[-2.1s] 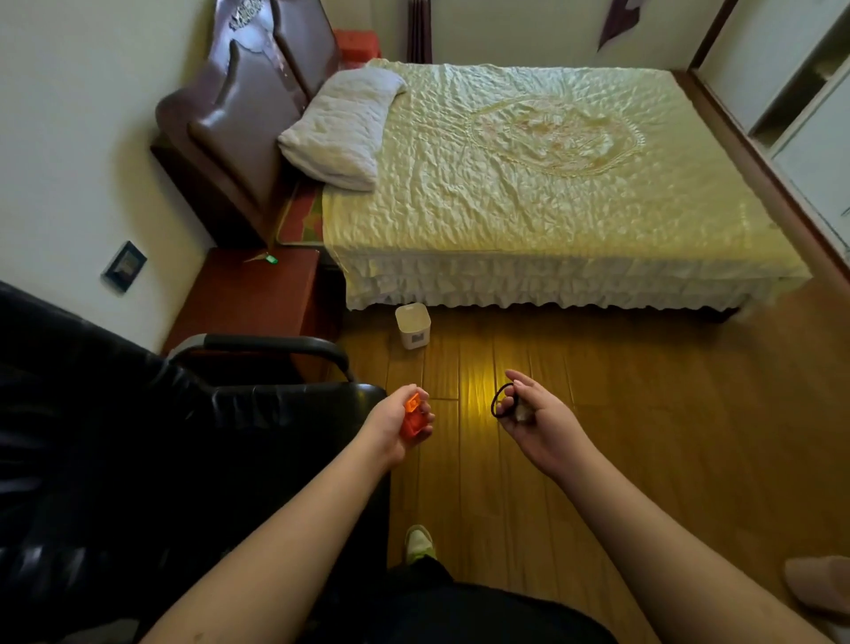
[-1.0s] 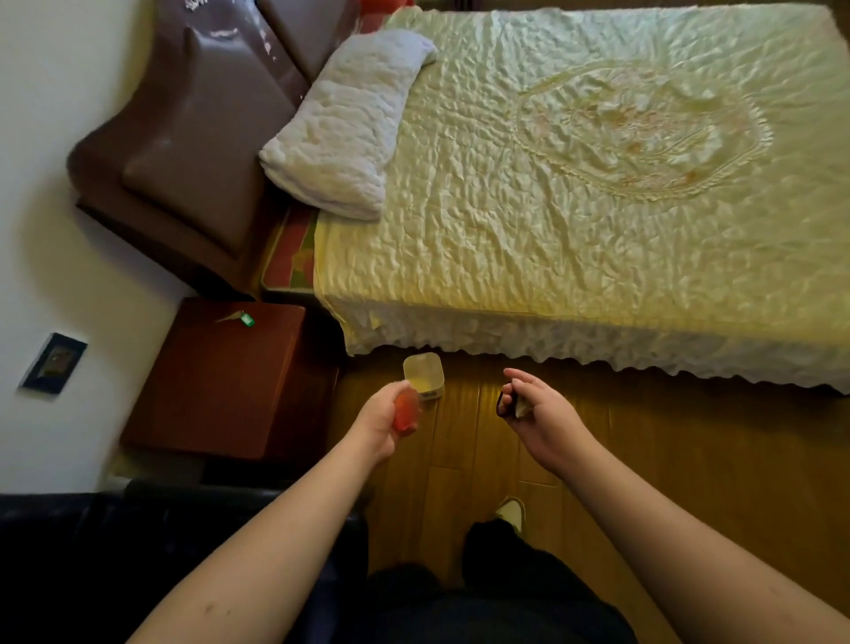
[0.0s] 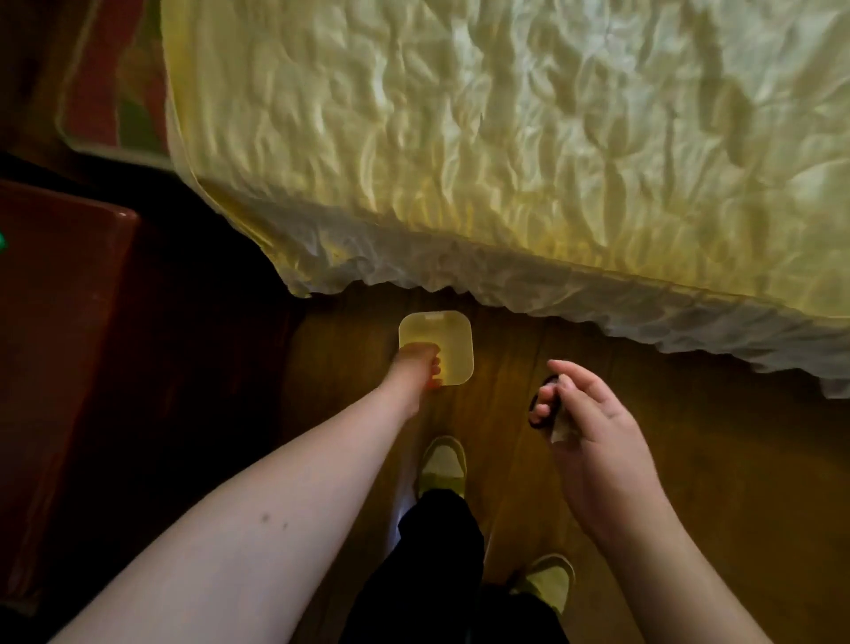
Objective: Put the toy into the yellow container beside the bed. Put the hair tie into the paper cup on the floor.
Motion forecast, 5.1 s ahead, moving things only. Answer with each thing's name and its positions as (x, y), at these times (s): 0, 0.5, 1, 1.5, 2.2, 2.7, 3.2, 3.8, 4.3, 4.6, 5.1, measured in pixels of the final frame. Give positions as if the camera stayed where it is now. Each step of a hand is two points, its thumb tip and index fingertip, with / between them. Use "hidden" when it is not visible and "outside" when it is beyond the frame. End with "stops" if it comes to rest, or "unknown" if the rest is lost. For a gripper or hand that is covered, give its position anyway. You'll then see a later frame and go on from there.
red-orange toy pieces: (426, 384) (442, 352) (442, 352) (442, 352) hidden hidden hidden hidden hidden hidden hidden
black hair tie: (545, 402) (561, 444) (772, 610) outside hidden hidden hidden hidden hidden outside outside
left hand: (432, 347)/(439, 352) (423, 333)/(423, 344) (471, 456)/(461, 437) unknown
right hand: (560, 383)/(546, 365) (590, 430)/(581, 414) outside unknown

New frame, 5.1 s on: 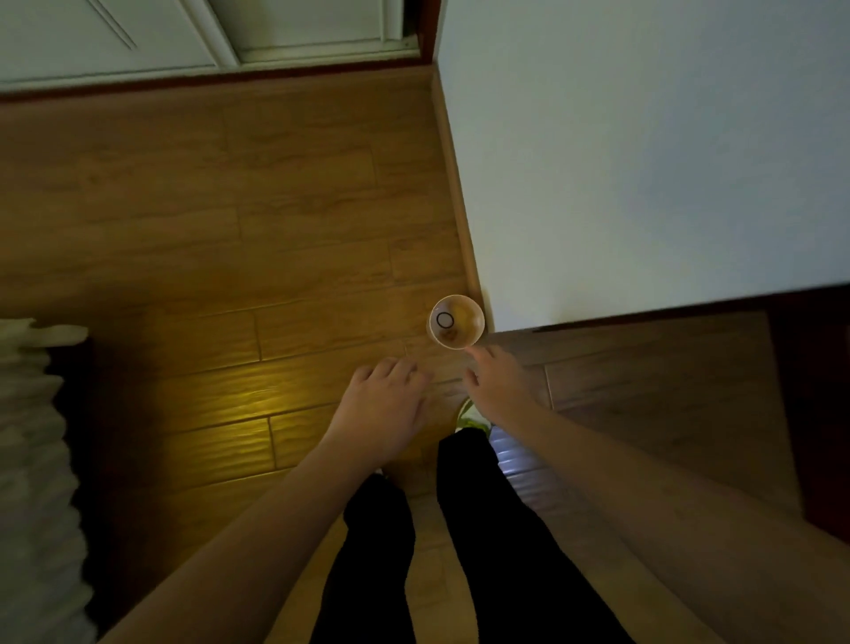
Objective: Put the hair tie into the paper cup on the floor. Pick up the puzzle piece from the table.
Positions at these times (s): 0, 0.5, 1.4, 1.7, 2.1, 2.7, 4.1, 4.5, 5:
left hand: (426, 398)/(427, 375) (450, 594)/(450, 515) outside outside outside outside outside outside outside
right hand: (467, 367)/(465, 352) (544, 590)/(559, 522) outside outside outside outside outside outside outside

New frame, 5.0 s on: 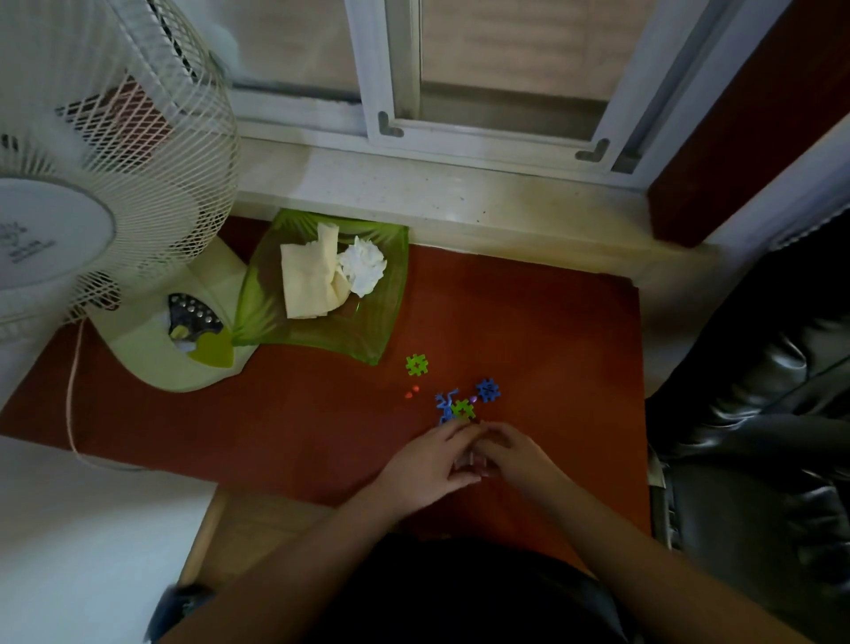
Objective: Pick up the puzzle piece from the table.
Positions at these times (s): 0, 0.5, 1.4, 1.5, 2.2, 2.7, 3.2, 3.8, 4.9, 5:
small triangular packet: (474, 461) (446, 451) (400, 435) (398, 432) hidden hidden hidden hidden hidden hidden
small pale ring: (466, 435) (465, 436) (418, 449) hidden hidden hidden hidden hidden hidden hidden
light blue branched toy figure: (445, 404) (445, 404) (445, 404) (445, 404) (445, 404) (445, 404) (445, 404) (446, 414) (428, 388) (419, 392)
left hand: (481, 475)/(486, 422) (452, 440)/(463, 429) (416, 445)/(422, 423) (416, 444)/(425, 421) (417, 393)/(414, 377) (414, 386)/(418, 371) (508, 432)/(502, 413) (455, 432)/(446, 395) (417, 394)/(416, 402) (409, 394)/(407, 404)
right hand: (475, 445)/(472, 430) (482, 427)/(485, 411) (508, 427)/(494, 419) (487, 413)/(486, 418) (488, 406)/(486, 418) (513, 414)/(494, 424) (512, 402)/(473, 401) (474, 414)/(473, 399) (512, 392)/(496, 397) (508, 382)/(498, 388)

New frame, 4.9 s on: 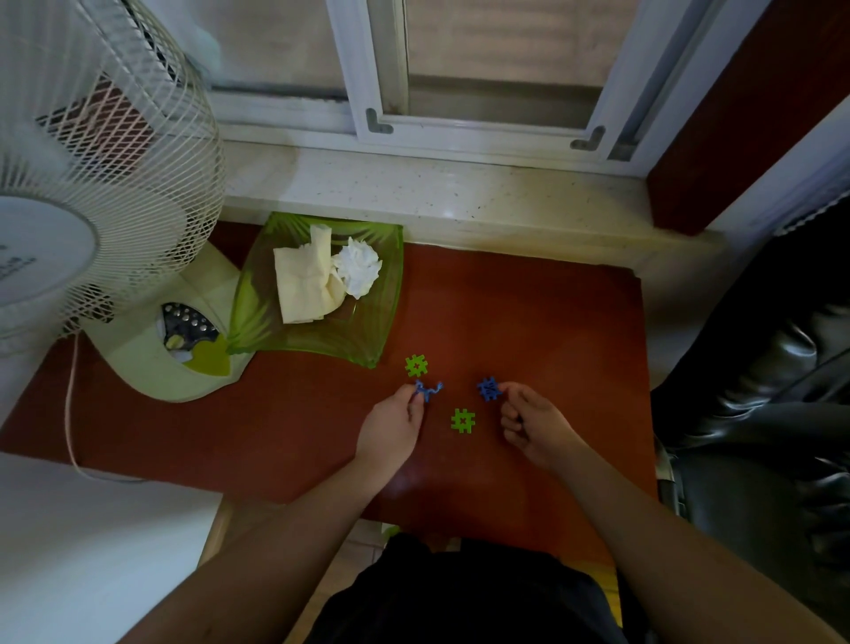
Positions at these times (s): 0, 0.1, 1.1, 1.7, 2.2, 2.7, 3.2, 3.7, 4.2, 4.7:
green gear-shaped puzzle piece: (416, 365) (416, 365) (423, 367) (451, 433) (443, 452) (443, 452) hidden hidden hidden hidden
green gear-shaped puzzle piece: (462, 420) (462, 420) hidden (463, 414) (465, 415) (458, 416) (452, 453) (449, 430) (458, 428) (455, 415)
blue gear-shaped puzzle piece: (489, 388) (489, 388) (460, 423) (455, 423) (457, 422) (453, 421) (449, 462) (444, 444) (449, 438) (447, 430)
left hand: (418, 396)/(416, 403) (409, 395)/(408, 406) (417, 374)/(415, 357) (457, 445)/(450, 413) (458, 432)/(463, 396) (460, 424)/(449, 405) (451, 468)/(445, 439) (451, 453)/(439, 421) (453, 442)/(439, 423) (447, 437)/(436, 425)
right hand: (514, 390)/(498, 395) (510, 380)/(499, 386) (451, 438)/(461, 417) (490, 396)/(487, 393) (509, 400)/(494, 410) (507, 409)/(492, 420) (504, 408)/(489, 418) (507, 413)/(486, 427) (517, 410)/(490, 415) (519, 408)/(487, 412)

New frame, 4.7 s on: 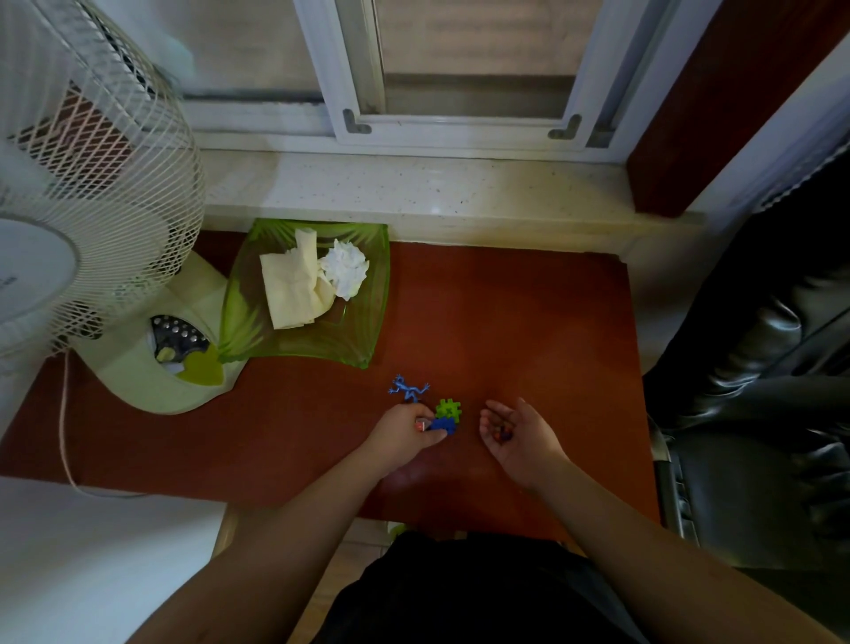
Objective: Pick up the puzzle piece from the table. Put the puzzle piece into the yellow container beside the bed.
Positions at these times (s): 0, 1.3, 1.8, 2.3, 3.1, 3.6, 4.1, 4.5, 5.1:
small triangular packet: (422, 425) hidden (468, 428) hidden hidden (315, 459) (304, 450) (329, 432) (436, 512)
green gear-shaped puzzle piece: hidden (440, 422) (507, 438) (523, 439) hidden hidden hidden hidden hidden
green gear-shaped puzzle piece: (449, 409) (470, 404) (470, 404) (465, 404) (475, 422) hidden hidden hidden (616, 592)
blue gear-shaped puzzle piece: (444, 425) (436, 412) (500, 423) (524, 424) hidden hidden hidden hidden hidden
light blue branched toy figure: (408, 389) (408, 389) (408, 389) (408, 389) (408, 389) (384, 387) (406, 405) (425, 420) (617, 586)
left hand: (444, 431)/(432, 420) (445, 426)/(429, 399) (500, 430)/(487, 389) (466, 414)/(459, 388) (391, 413)/(392, 412) (341, 446)/(341, 448) (329, 441)/(336, 445) (349, 430)/(357, 435) (470, 482)/(464, 500)
right hand: (514, 399)/(482, 404) (518, 401)/(488, 408) (514, 396)/(478, 404) (531, 397)/(512, 407) (470, 387)/(468, 410) (386, 391)/(401, 373) (406, 395)/(431, 379) (430, 408)/(443, 408) (634, 526)/(608, 532)

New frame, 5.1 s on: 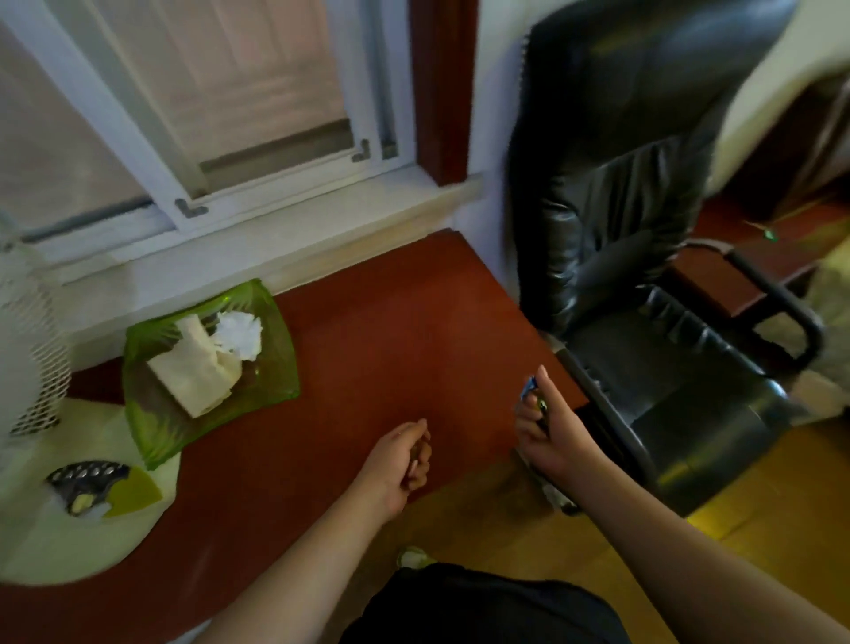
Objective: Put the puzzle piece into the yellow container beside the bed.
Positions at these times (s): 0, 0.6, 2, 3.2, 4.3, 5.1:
small triangular packet: (412, 465) (787, 589) outside outside outside outside
green gear-shaped puzzle piece: (542, 406) outside outside outside outside outside
light blue branched toy figure: (530, 389) outside outside outside outside outside
left hand: (425, 425)/(427, 441) (828, 566)/(822, 591) outside outside outside outside
right hand: (537, 370)/(526, 386) outside outside outside outside outside

